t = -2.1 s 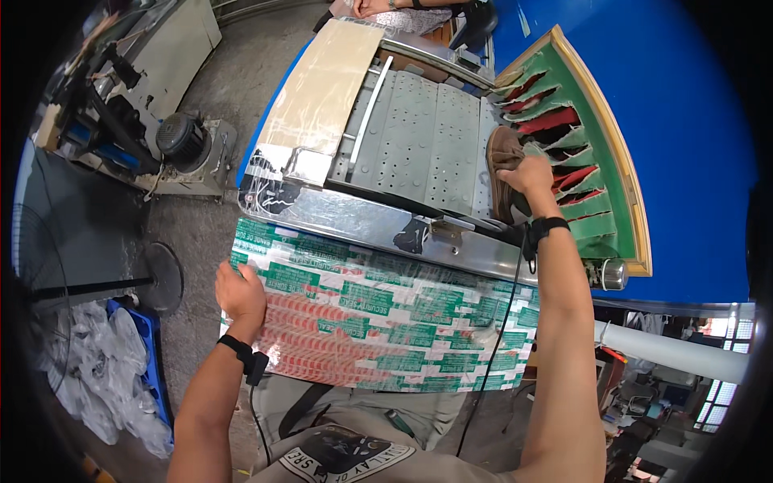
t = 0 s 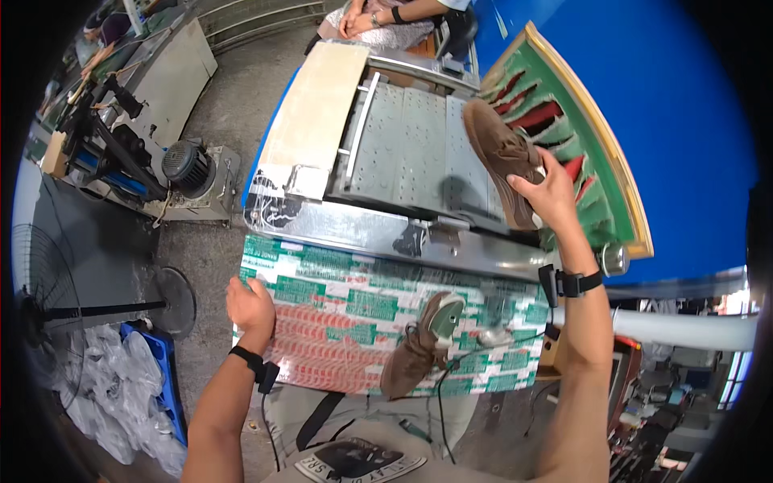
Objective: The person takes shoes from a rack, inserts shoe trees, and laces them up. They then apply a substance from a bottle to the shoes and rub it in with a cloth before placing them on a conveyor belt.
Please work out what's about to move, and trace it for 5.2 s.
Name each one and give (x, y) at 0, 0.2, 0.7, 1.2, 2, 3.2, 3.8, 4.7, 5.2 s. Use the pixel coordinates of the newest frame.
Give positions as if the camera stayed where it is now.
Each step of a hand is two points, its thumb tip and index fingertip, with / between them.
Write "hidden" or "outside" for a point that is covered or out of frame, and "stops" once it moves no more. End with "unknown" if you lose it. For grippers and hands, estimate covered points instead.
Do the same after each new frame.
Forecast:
brown suede lace-up shoe: (418, 347) (418, 347) (418, 347) (440, 319) (452, 335) stops
brown suede lace-up shoe: (505, 159) (386, 277) (369, 350) (369, 350) (370, 346) (372, 351) (369, 352) (373, 354) (373, 345)
left hand: (252, 279)/(242, 283) (249, 274)/(239, 277) (248, 266)/(236, 268) (312, 325)/(302, 299) (368, 346)/(360, 346) (371, 349)/(368, 345) (370, 342)/(367, 340) (374, 351)/(369, 344) (378, 343)/(371, 335)
right hand: (510, 180)/(526, 155) (437, 283)/(416, 256) (420, 360)/(453, 336) (433, 328)/(469, 294) (399, 355)/(390, 343) (392, 353)/(390, 348) (387, 350)/(391, 348) (391, 354)/(396, 351) (394, 354)/(399, 347)

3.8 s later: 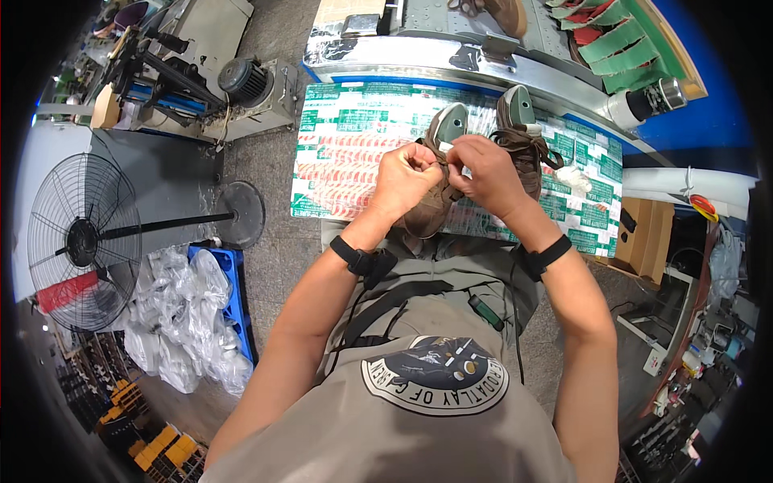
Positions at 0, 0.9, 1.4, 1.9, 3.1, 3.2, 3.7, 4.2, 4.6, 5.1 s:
white-handled pointed lacing tool: (572, 180) (572, 180) (572, 180) (572, 180) (568, 183) (565, 195) (461, 216) (427, 280) (573, 210) (564, 207)
left hand: (436, 168)/(433, 165) (440, 174)/(435, 167) (444, 169)/(438, 165) (422, 148)/(421, 153) (435, 175)/(437, 158) (434, 174)/(432, 159) (431, 216)/(422, 206) (440, 190)/(415, 133) (435, 165)/(437, 156) (427, 178)/(432, 167)
right hand: (453, 166)/(458, 160) (459, 176)/(464, 170) (462, 177)/(466, 168) (476, 160)/(478, 159) (563, 196)/(574, 177) (560, 202)/(571, 187) (464, 220)/(463, 170) (428, 295)/(395, 267) (562, 210)/(570, 185) (442, 182)/(446, 165)

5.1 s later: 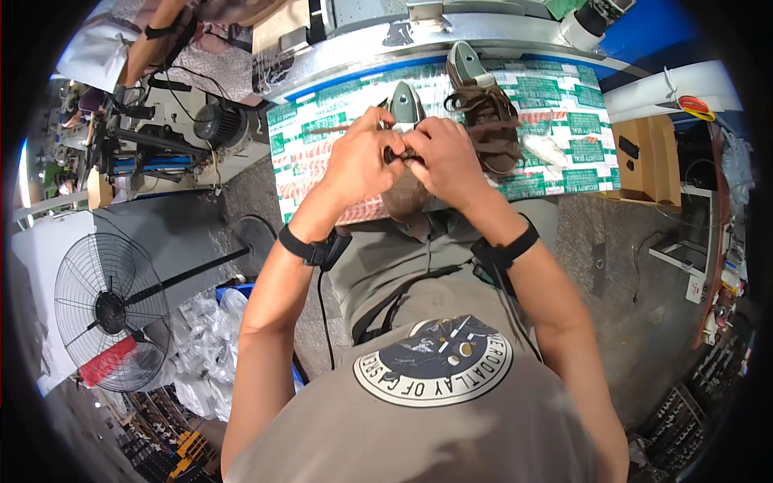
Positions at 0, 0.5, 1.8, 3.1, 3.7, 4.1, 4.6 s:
brown suede lace-up shoe: (405, 153) (405, 152) (416, 151) (414, 144) (425, 140) (425, 140) (412, 135)
white-handled pointed lacing tool: (543, 150) (543, 150) (543, 150) (543, 150) (546, 163) (461, 203) (416, 227)
left hand: (393, 161)/(395, 150) (395, 141)/(393, 132) (404, 141)/(407, 132) (269, 112)/(244, 103) (406, 142)/(403, 144) (309, 82)/(299, 54) (421, 183)/(419, 204)
right hand: (410, 161)/(408, 143) (422, 161)/(425, 148) (438, 130)/(440, 111) (536, 115)/(551, 84) (537, 161)/(555, 152) (515, 151)/(491, 184) (426, 239)/(420, 201)

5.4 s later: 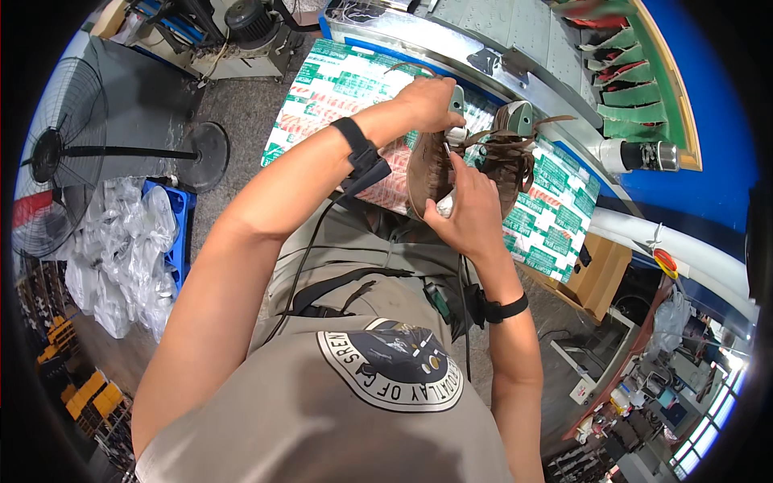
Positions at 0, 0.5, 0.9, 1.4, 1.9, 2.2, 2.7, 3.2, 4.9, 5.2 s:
white-handled pointed lacing tool: (444, 204) (453, 188) (455, 222) (482, 238) (480, 210) (478, 249) (488, 211) (494, 245) (479, 255) (440, 216)
left hand: (460, 119)/(445, 95) (461, 123)/(445, 97) (458, 123)/(440, 98) (463, 122)/(444, 95) (462, 119)/(426, 88) (460, 128)/(426, 94) (462, 126)/(432, 92) (459, 124)/(430, 87) (461, 129)/(434, 96) (466, 129)/(437, 95)
right hand: (434, 203)/(454, 154) (429, 193)/(446, 158) (424, 229)/(440, 186) (455, 241)/(479, 195) (456, 209)/(479, 170) (451, 261)/(471, 213) (460, 210)/(479, 172) (466, 250)/(485, 210) (454, 256)/(483, 215) (418, 217)/(447, 170)

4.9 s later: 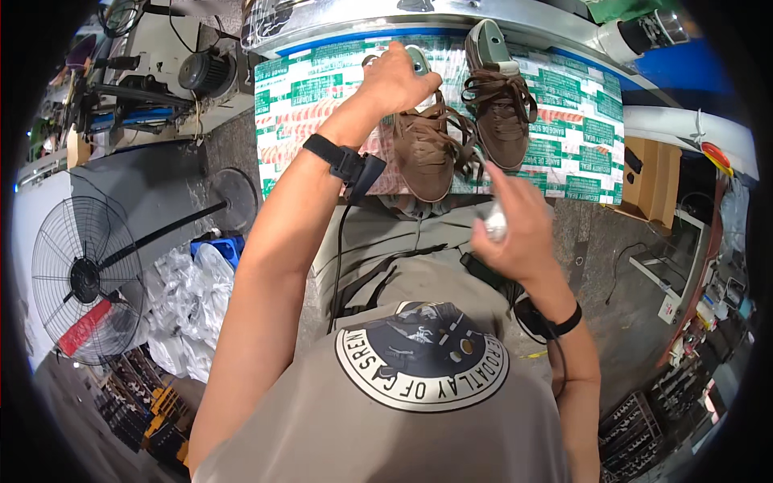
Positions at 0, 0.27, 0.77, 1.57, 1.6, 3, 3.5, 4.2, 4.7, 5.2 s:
brown suede lace-up shoe: (499, 98) (499, 98) (499, 98) (499, 98) (499, 98) (492, 88) (459, 128) stops
brown suede lace-up shoe: (424, 129) (423, 123) (421, 122) (424, 121) (423, 121) (332, 122) stops
white-handled pointed lacing tool: (495, 221) (437, 193) (441, 189) (430, 194) (431, 195) (581, 160) stops
left hand: (437, 82)/(397, 60) (442, 80)/(399, 58) (441, 80)/(397, 56) (442, 79)/(397, 55) (442, 80)/(396, 56) (330, 121)/(290, 75) (422, 113)/(413, 98) (453, 120)/(446, 117) (448, 117)/(442, 117) (442, 121)/(440, 115)
right hand: (476, 225)/(491, 170) (424, 196)/(431, 137) (422, 194)/(432, 142) (416, 190)/(429, 140) (417, 193)/(429, 143) (473, 114)/(519, 84) (501, 132)/(501, 126) (474, 118)/(478, 117) (464, 115)/(472, 112) (469, 118)/(470, 111)

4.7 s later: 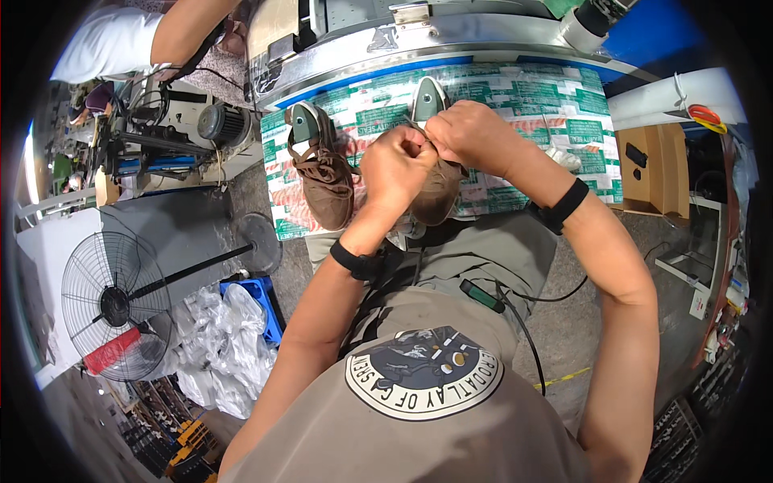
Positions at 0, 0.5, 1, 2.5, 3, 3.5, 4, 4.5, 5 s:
brown suede lace-up shoe: (436, 159) (433, 159) (430, 161) (435, 156) (432, 153) (426, 156) (427, 157) (428, 157) (415, 173)
left hand: (424, 146)/(419, 146) (421, 150)/(417, 145) (422, 151)/(420, 147) (397, 58)/(408, 76) (339, 127)/(342, 122) (417, 155)/(412, 143) (414, 153)/(414, 142) (413, 155)/(415, 152) (414, 187)/(407, 186)
right hand: (437, 140)/(443, 137) (443, 143)/(442, 136) (439, 142)/(438, 133) (479, 88)/(478, 113) (486, 162)/(485, 156) (433, 150)/(439, 140) (429, 150)/(433, 141) (434, 153)/(437, 143) (420, 174)/(423, 162)

